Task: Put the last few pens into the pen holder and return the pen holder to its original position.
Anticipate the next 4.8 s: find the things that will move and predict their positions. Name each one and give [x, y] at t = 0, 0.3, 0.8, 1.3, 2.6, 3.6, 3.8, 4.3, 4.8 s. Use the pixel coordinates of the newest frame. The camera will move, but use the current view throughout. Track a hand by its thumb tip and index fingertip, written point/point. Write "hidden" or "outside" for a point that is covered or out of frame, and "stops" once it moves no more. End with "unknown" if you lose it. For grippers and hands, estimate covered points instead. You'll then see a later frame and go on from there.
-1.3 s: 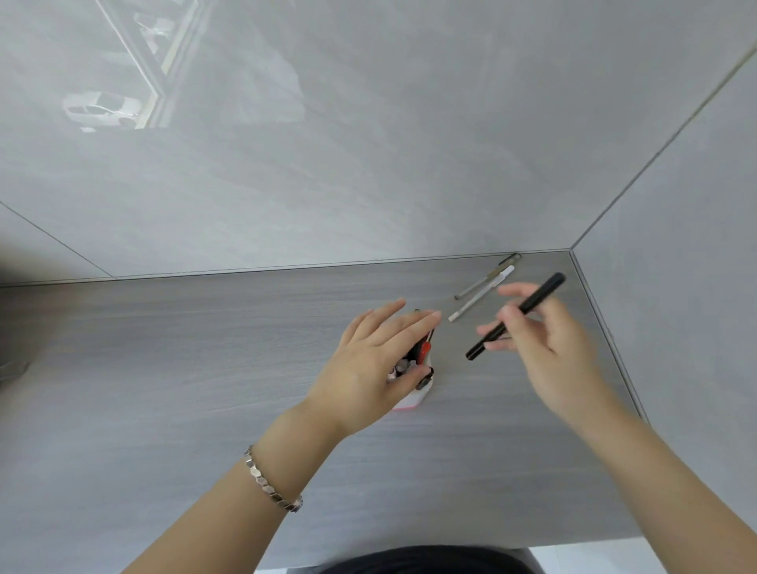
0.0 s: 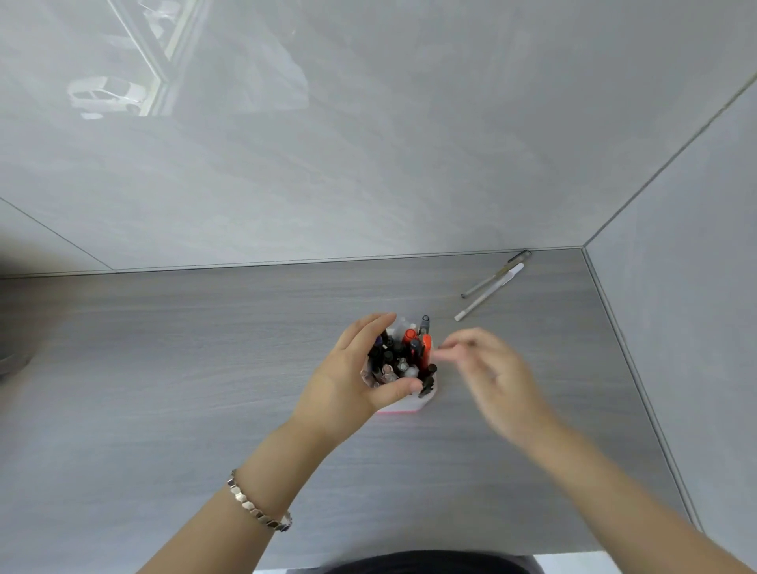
translucent gray pen: [496, 275] [496, 275] [512, 316] [557, 382] [464, 375] hidden hidden hidden hidden
white pen: [490, 291] [490, 291] [509, 331] [557, 433] [463, 441] [523, 389] [519, 387] [445, 363] [377, 354]
left hand: [421, 385]/[398, 314] [419, 382]/[403, 318] [419, 384]/[403, 323] [413, 394]/[401, 321] [421, 374]/[423, 329] [422, 379]/[432, 337] [422, 379]/[432, 336] [426, 396]/[404, 305] [362, 385]/[336, 303]
right hand: [447, 339]/[423, 353] [493, 267]/[510, 273] [507, 315]/[514, 324] [516, 364]/[539, 347] [454, 363]/[453, 357] [539, 361]/[530, 311] [534, 372]/[557, 340] [448, 360]/[438, 344] [421, 351]/[409, 342]

